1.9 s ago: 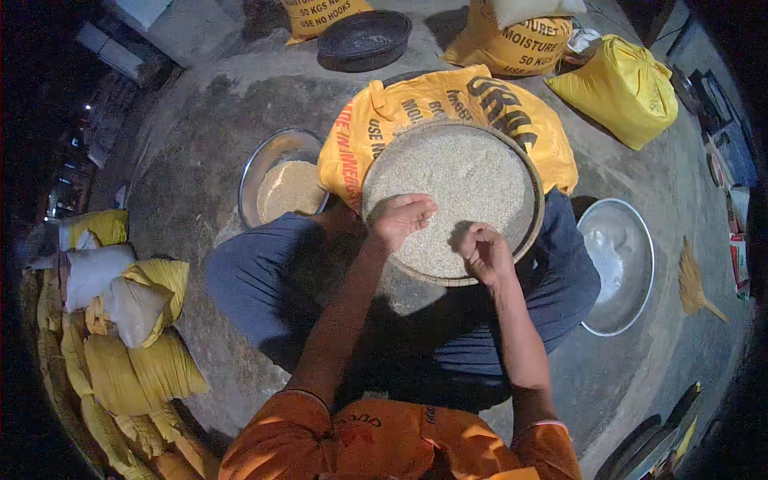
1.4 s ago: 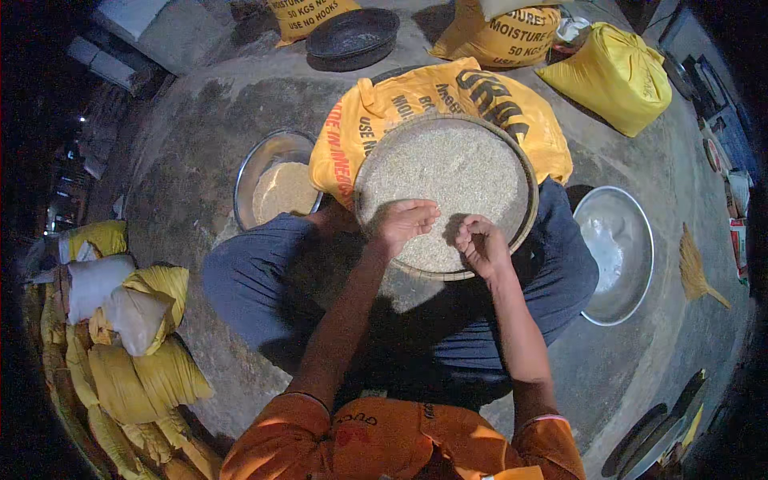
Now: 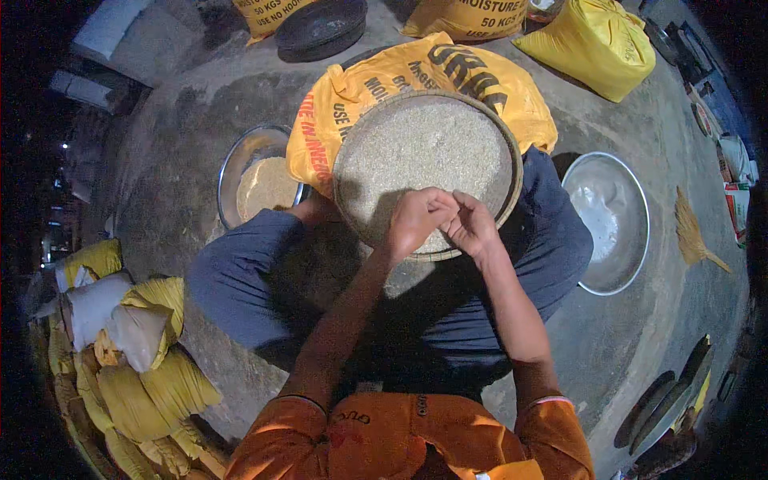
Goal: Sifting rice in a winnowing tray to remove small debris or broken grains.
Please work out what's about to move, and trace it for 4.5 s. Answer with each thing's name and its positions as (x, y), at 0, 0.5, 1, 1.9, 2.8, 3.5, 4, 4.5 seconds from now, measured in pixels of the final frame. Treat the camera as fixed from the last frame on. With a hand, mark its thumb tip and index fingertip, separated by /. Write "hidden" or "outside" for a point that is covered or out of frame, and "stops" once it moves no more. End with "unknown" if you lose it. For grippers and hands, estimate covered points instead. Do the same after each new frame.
left hand: (451, 211)/(452, 205) (408, 220)/(407, 215) (419, 219)/(418, 218) (428, 213)/(427, 210) (435, 205)/(434, 202) (431, 202)/(428, 201) (459, 203)/(462, 204) (467, 218)/(464, 210)
right hand: (457, 191)/(442, 195) (509, 183)/(498, 185) (505, 184)/(495, 186) (501, 185)/(490, 186) (485, 188)/(473, 191) (493, 186)/(482, 188) (468, 191)/(457, 195) (469, 194)/(458, 196)

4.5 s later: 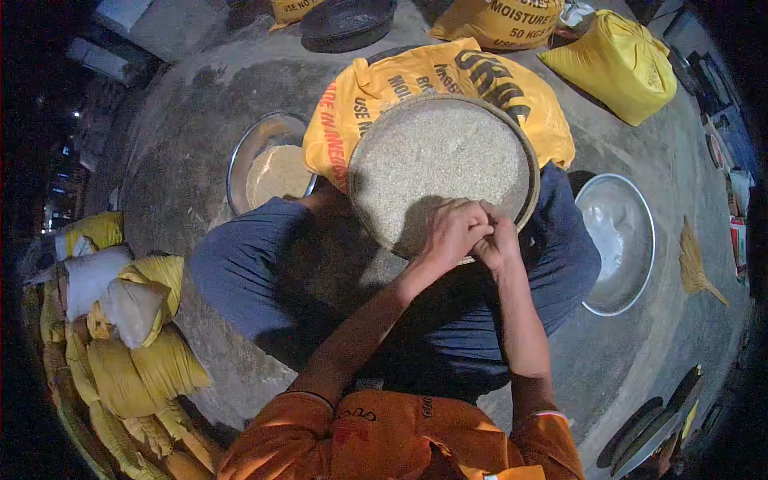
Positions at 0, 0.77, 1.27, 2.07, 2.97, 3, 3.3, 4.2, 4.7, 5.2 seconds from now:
round woven winnowing tray of rice: (444, 178) (444, 178) (448, 173) (453, 184) (444, 179) (444, 180) (443, 182) (435, 170) (428, 155) (435, 163)
left hand: (484, 227)/(481, 218) (331, 191)/(328, 174) (356, 238)/(358, 211) (368, 240)/(379, 210) (366, 202)/(355, 196) (365, 201)/(355, 196) (359, 192)/(360, 194) (330, 156)/(338, 156) (336, 164)/(346, 161) (340, 172)/(344, 167)
right hand: (487, 203)/(476, 203) (478, 207)/(468, 211) outside (530, 155)/(539, 148) (527, 165)/(533, 166) stops

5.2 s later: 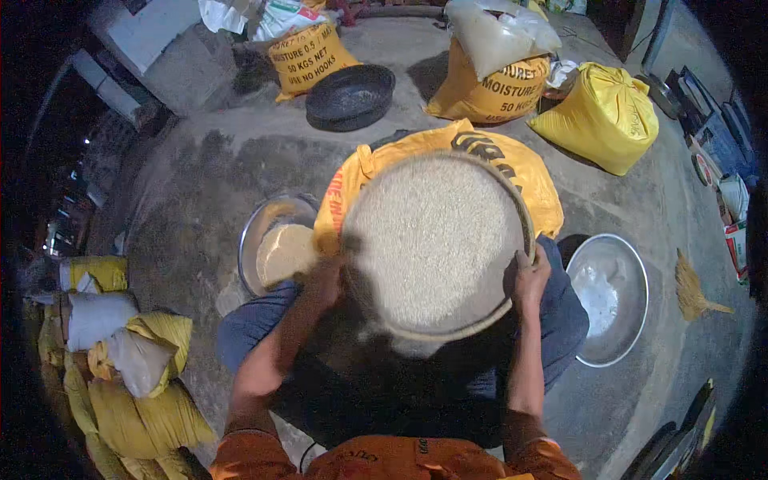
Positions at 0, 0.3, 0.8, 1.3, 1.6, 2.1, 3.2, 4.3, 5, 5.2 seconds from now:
round woven winnowing tray of rice: (437, 245) (440, 244) (429, 255) (443, 243) (443, 246) (451, 272) (445, 272) (448, 277) (457, 278) (456, 276)
left hand: (352, 260)/(355, 254) (351, 264)/(352, 255) (350, 260)/(353, 260) (356, 257)/(359, 253) (357, 267)/(352, 251) (355, 270)/(355, 265) (362, 283)/(357, 265) (365, 294)/(359, 277) (419, 216)/(420, 211) (423, 221)/(426, 214)
right hand: (519, 252)/(523, 245) (520, 254)/(524, 249) (515, 256)/(517, 250) (524, 258)/(527, 251) (521, 263)/(526, 255) (519, 274)/(522, 265) (522, 283)/(526, 279) (530, 276)/(542, 270) (532, 275)/(536, 270) (528, 273)/(530, 269)

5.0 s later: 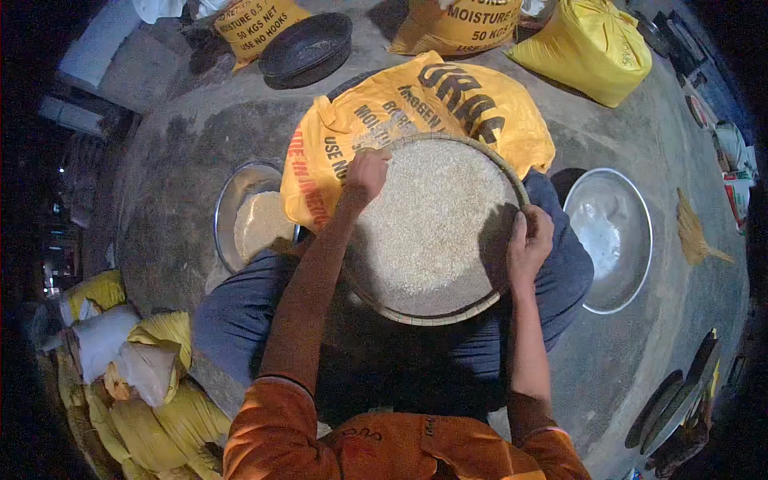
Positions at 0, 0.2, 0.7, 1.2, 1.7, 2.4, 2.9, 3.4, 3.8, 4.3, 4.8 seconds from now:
left hand: (387, 163)/(387, 158) (392, 168)/(395, 159) (389, 169)/(387, 168) (401, 196)/(408, 199) (444, 226)/(452, 223) (437, 222)/(443, 221) (445, 227)/(450, 225) (440, 227)/(449, 225) (441, 227)/(450, 225) (446, 232)/(451, 229) (452, 244)/(455, 238)
right hand: (522, 217)/(526, 210) (517, 214)/(520, 210) (510, 214)/(512, 212) (490, 218)/(487, 217) (469, 224)/(463, 224) (468, 223)/(464, 226) (459, 232)/(456, 231) (460, 228)/(456, 229) (467, 225)/(463, 225) (473, 224)/(469, 223) (461, 234)/(460, 233)

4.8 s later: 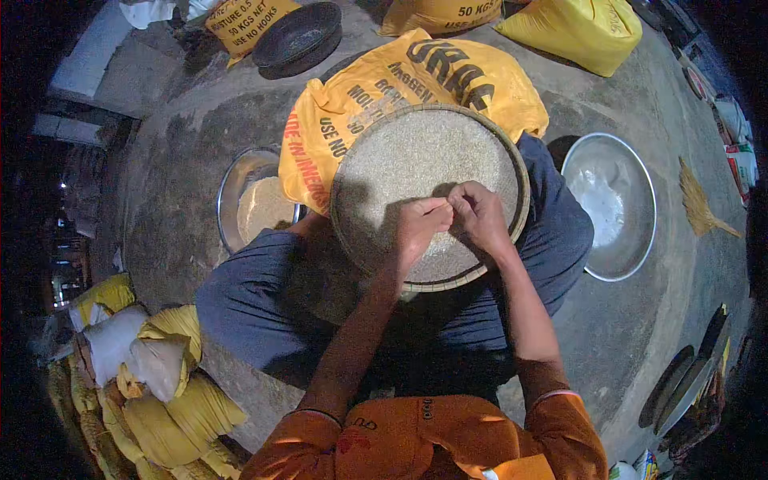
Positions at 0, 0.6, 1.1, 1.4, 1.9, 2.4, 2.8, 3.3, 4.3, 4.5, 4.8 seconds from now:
left hand: (449, 209)/(452, 203) (442, 193)/(439, 188) (459, 169)/(460, 166) (461, 171)/(460, 164) (443, 181)/(439, 182) (427, 189)/(433, 189) (441, 195)/(449, 199) (451, 196)/(449, 202) (452, 170)/(452, 165) (438, 177)/(435, 176) (431, 185)/(436, 184)
right hand: (457, 197)/(456, 197) (508, 175)/(503, 180) (522, 173)/(517, 176) (519, 174)/(514, 178) (513, 174)/(509, 178) (478, 183)/(475, 188) (453, 193)/(449, 192) (471, 193)/(469, 195) (509, 189)/(509, 183) (506, 188)/(506, 183) (499, 187)/(496, 184)

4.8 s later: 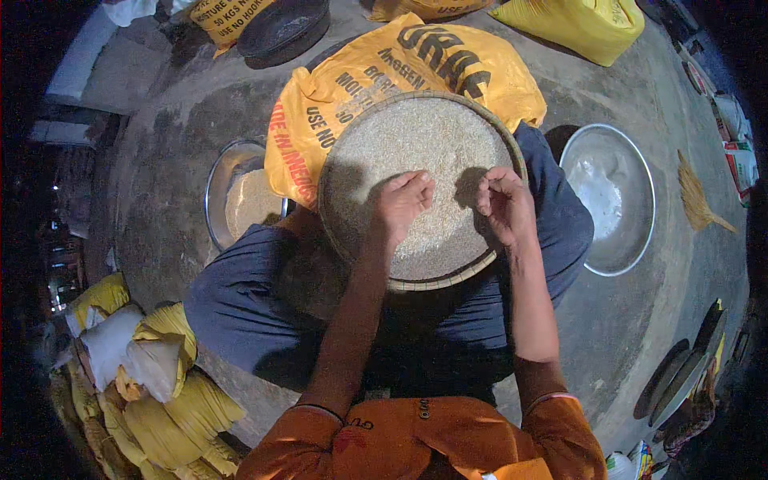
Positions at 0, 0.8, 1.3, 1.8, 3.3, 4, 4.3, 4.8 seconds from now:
left hand: (422, 178)/(427, 176) (440, 188)/(448, 184) (437, 190)/(440, 184) (442, 187)/(446, 180) (454, 142)/(454, 133) (435, 147)/(435, 148) (427, 162)/(426, 160) (450, 143)/(447, 141)
right hand: (494, 180)/(491, 177) (455, 182)/(450, 186) (449, 191)/(446, 193) (456, 182)/(451, 188) (475, 180)/(469, 190) stops

